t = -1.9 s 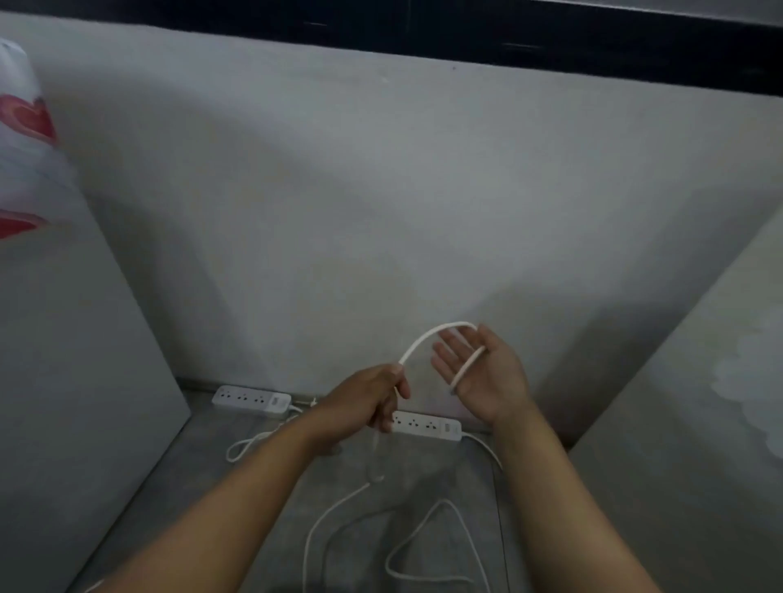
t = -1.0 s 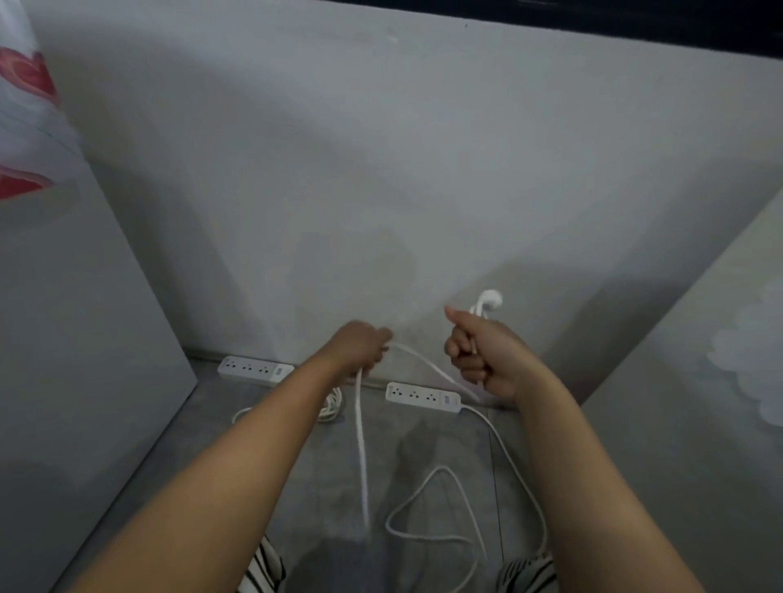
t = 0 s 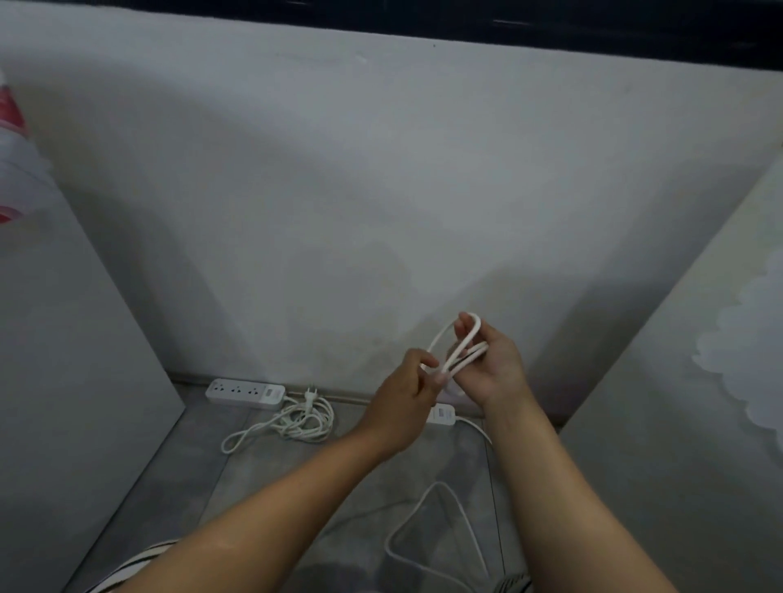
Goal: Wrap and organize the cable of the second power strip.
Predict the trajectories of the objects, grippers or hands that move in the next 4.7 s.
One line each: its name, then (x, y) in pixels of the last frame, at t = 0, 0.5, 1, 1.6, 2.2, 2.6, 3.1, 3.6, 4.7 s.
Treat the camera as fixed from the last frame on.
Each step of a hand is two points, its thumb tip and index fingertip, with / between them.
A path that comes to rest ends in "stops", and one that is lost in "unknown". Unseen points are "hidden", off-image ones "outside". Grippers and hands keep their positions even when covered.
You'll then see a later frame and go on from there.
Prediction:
white power strip cable with plug: (462, 350) (457, 360) (478, 361) (453, 365) (459, 355) (483, 334) (487, 348) (457, 386) (486, 332)
left hand: (444, 369)/(440, 369) (436, 376)/(424, 416) (351, 430)/(340, 451) (421, 332)/(418, 365) (423, 376)/(395, 419) (398, 411)/(396, 485) (368, 379)/(346, 396) (391, 324)/(384, 317) (379, 465)/(370, 464)
right hand: (469, 319)/(460, 318) (492, 295)/(500, 321) (490, 285)/(502, 313) (430, 344)/(417, 331) (470, 291)/(484, 328) (533, 291)/(552, 332) (508, 286)/(537, 323) (417, 352)/(421, 378) (520, 281)/(531, 316)

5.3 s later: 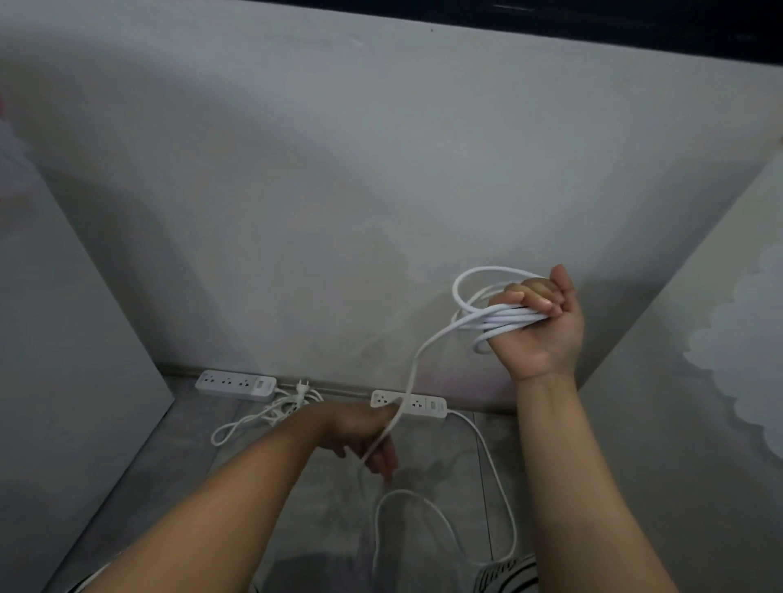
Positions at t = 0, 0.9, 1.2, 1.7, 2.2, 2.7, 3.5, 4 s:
white power strip cable with plug: (498, 317) (502, 317) (489, 326) (445, 370) (457, 338) (516, 314) (515, 378) (476, 364)
left hand: (405, 406)/(394, 473) (375, 390)/(352, 423) (362, 391)/(341, 411) (417, 316)/(419, 332) (440, 352)/(420, 370) (392, 419)/(387, 421) (402, 365)/(396, 376) (441, 347)/(454, 347)
right hand: (550, 268)/(556, 304) (557, 274)/(566, 309) (521, 260)/(549, 295) (420, 327)/(419, 350) (459, 286)/(460, 302) (570, 287)/(577, 307) (499, 318)/(510, 326) (462, 335)/(456, 329)

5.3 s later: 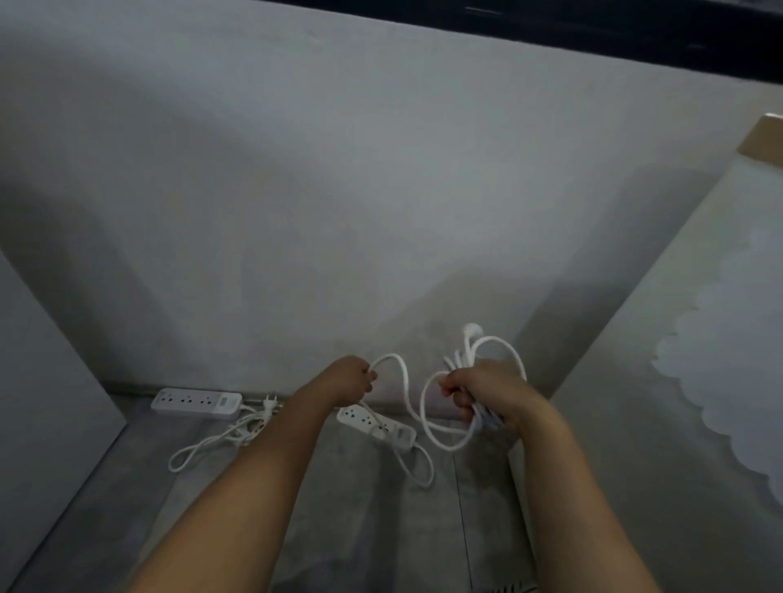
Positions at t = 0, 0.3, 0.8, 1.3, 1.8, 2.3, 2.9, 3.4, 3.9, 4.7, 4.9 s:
white power strip cable with plug: (472, 397) (491, 388) (484, 336) (469, 396) (468, 332) (483, 343) (516, 352) (463, 419) (420, 417) (436, 420) (435, 434)
white power strip: (377, 427) (377, 427) (373, 423) (370, 411) (361, 401) (373, 403) stops
left hand: (368, 378)/(369, 380) (379, 350)/(379, 363) (352, 392)/(346, 400) (429, 342)/(438, 345) (427, 429)/(422, 448) (492, 435)/(467, 394) (433, 425)/(431, 433) (393, 391)/(393, 393) (403, 446)/(408, 451) (383, 407)/(385, 411) (390, 409)/(392, 417)
right hand: (444, 382)/(448, 392) (469, 360)/(470, 364) (511, 298)/(511, 304) (454, 378)/(450, 381) (491, 303)/(492, 311) (504, 316)/(507, 323) (526, 317)/(536, 326) (430, 432)/(430, 438) (427, 395)/(423, 392) (416, 429)/(417, 428) (412, 444)/(411, 445)

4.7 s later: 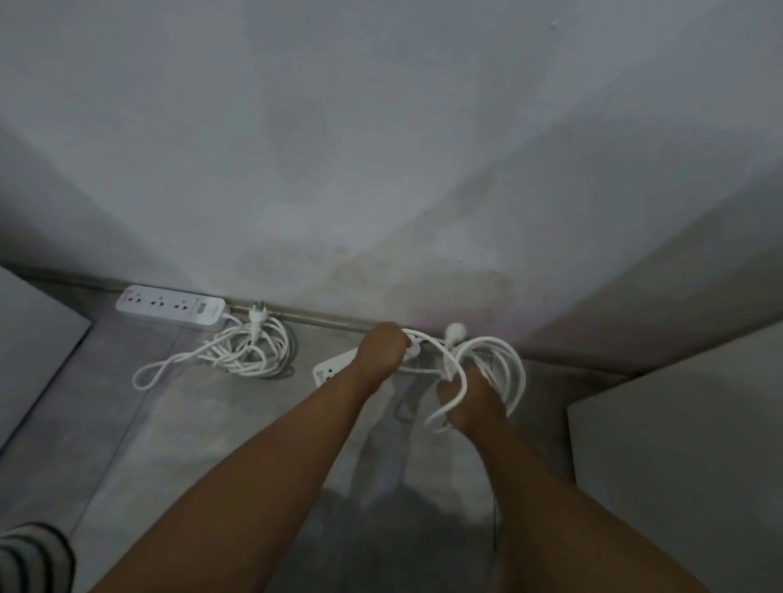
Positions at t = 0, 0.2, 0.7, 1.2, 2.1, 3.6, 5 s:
white power strip cable with plug: (477, 367) (473, 387) (471, 376) (452, 428) (394, 393) (385, 395) (392, 396)
left hand: (401, 342)/(404, 345) (409, 349)/(412, 360) (367, 420)/(360, 415) (387, 373)/(375, 378) (387, 379)/(376, 371) (369, 388)/(378, 373) (376, 383)/(374, 379)
right hand: (446, 376)/(448, 371) (438, 392)/(437, 392) (489, 352)/(508, 366) (456, 420)/(460, 430) (397, 354)/(376, 357) (410, 436)/(414, 443) (377, 410)/(371, 401)

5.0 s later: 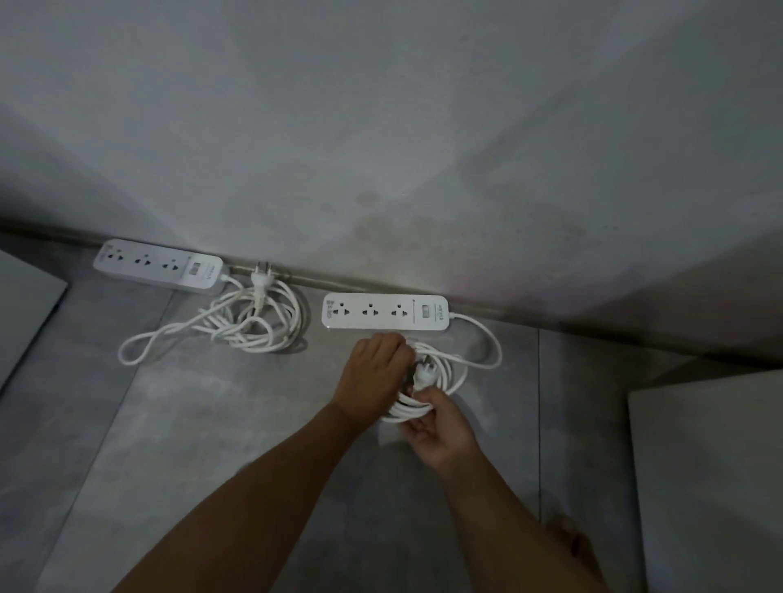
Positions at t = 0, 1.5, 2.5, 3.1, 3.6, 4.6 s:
white power strip cable with plug: (425, 380) (418, 378) (407, 380) (404, 377) (409, 366) (395, 372)
left hand: (405, 364)/(403, 359) (426, 383)/(405, 375) (271, 404)/(288, 420) (316, 401)/(316, 381) (421, 407)/(411, 359) (387, 365)/(400, 365)
right hand: (406, 395)/(400, 386) (437, 360)/(461, 351) (444, 371)/(447, 358) (427, 369)/(436, 360) (426, 364)/(435, 364) (425, 367)/(424, 341)

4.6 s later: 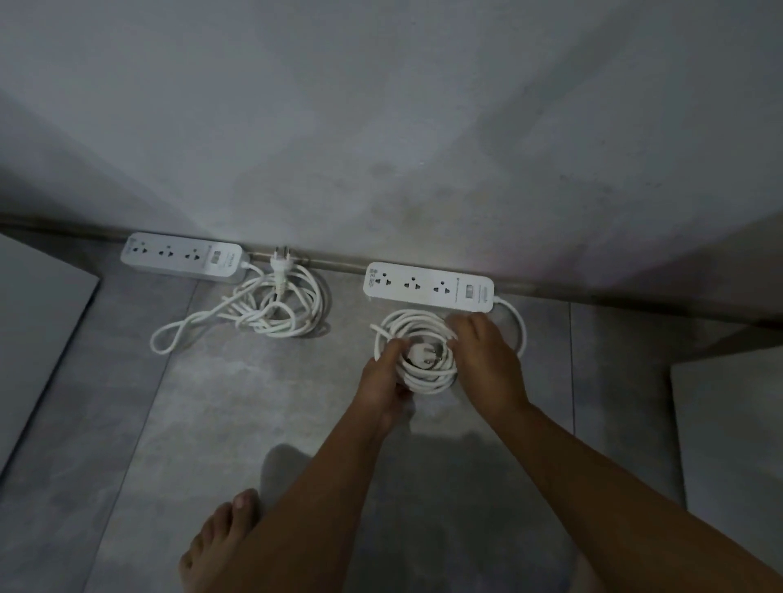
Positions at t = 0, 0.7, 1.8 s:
white power strip cable with plug: (418, 351) (414, 334) (445, 364)
left hand: (411, 344)/(423, 344) (414, 338)/(420, 339) (402, 302)/(399, 314)
right hand: (449, 345)/(448, 318) (406, 354)/(436, 357) (453, 359)/(497, 337)

